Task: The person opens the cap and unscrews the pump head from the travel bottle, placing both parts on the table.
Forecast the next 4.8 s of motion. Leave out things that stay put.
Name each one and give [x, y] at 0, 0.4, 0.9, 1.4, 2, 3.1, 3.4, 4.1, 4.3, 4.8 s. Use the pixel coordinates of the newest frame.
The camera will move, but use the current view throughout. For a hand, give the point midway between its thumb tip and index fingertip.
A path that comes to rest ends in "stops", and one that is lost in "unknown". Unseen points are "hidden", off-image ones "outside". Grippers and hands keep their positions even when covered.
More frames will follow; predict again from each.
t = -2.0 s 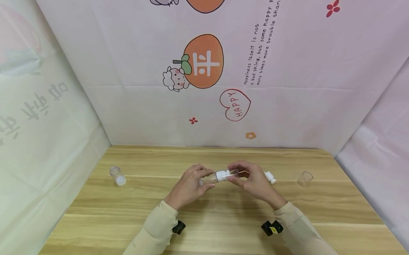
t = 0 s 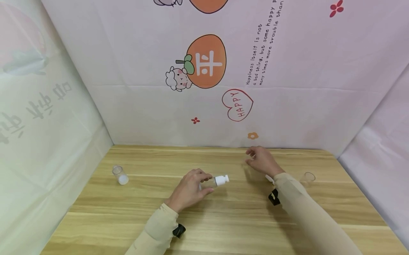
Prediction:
right hand: [250, 158] [250, 158] [251, 160] [251, 160] [252, 157] [244, 156] [240, 162] [230, 170] [229, 171] [225, 173]

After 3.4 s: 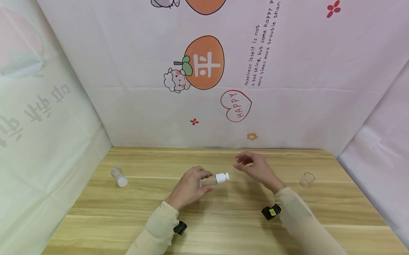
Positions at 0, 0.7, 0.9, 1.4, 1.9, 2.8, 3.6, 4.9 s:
right hand: [239, 163] [229, 171] [228, 172] [224, 174] [224, 176] [226, 178] [227, 174] [227, 174]

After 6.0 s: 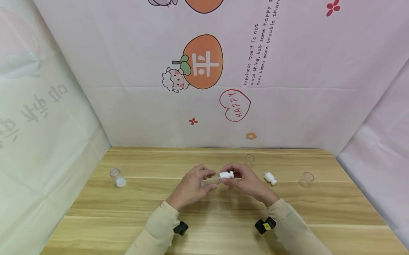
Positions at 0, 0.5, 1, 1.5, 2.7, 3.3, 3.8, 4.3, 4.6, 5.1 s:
white pump head: [226, 176] [226, 177] [226, 178] [227, 180] [227, 177] [233, 175] [239, 179] [243, 181] stops
left hand: [220, 181] [221, 183] [221, 184] [221, 185] [220, 184] [216, 184] stops
right hand: [225, 177] [226, 181] [226, 182] [226, 183] [226, 179] [232, 177] [238, 180] [243, 181] stops

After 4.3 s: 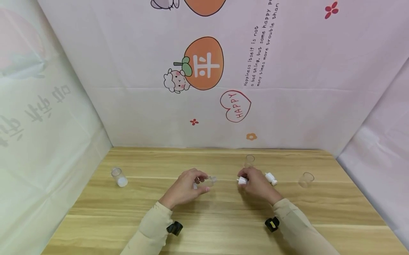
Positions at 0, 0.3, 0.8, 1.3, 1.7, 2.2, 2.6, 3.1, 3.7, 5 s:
clear travel bottle: [205, 183] [205, 183] [206, 184] [205, 184] [205, 184] [204, 182] [198, 179] [188, 169] [178, 167] [172, 164]
left hand: [213, 184] [213, 184] [213, 184] [213, 184] [213, 184] [212, 183] [206, 179] [196, 169] [184, 163] [176, 161]

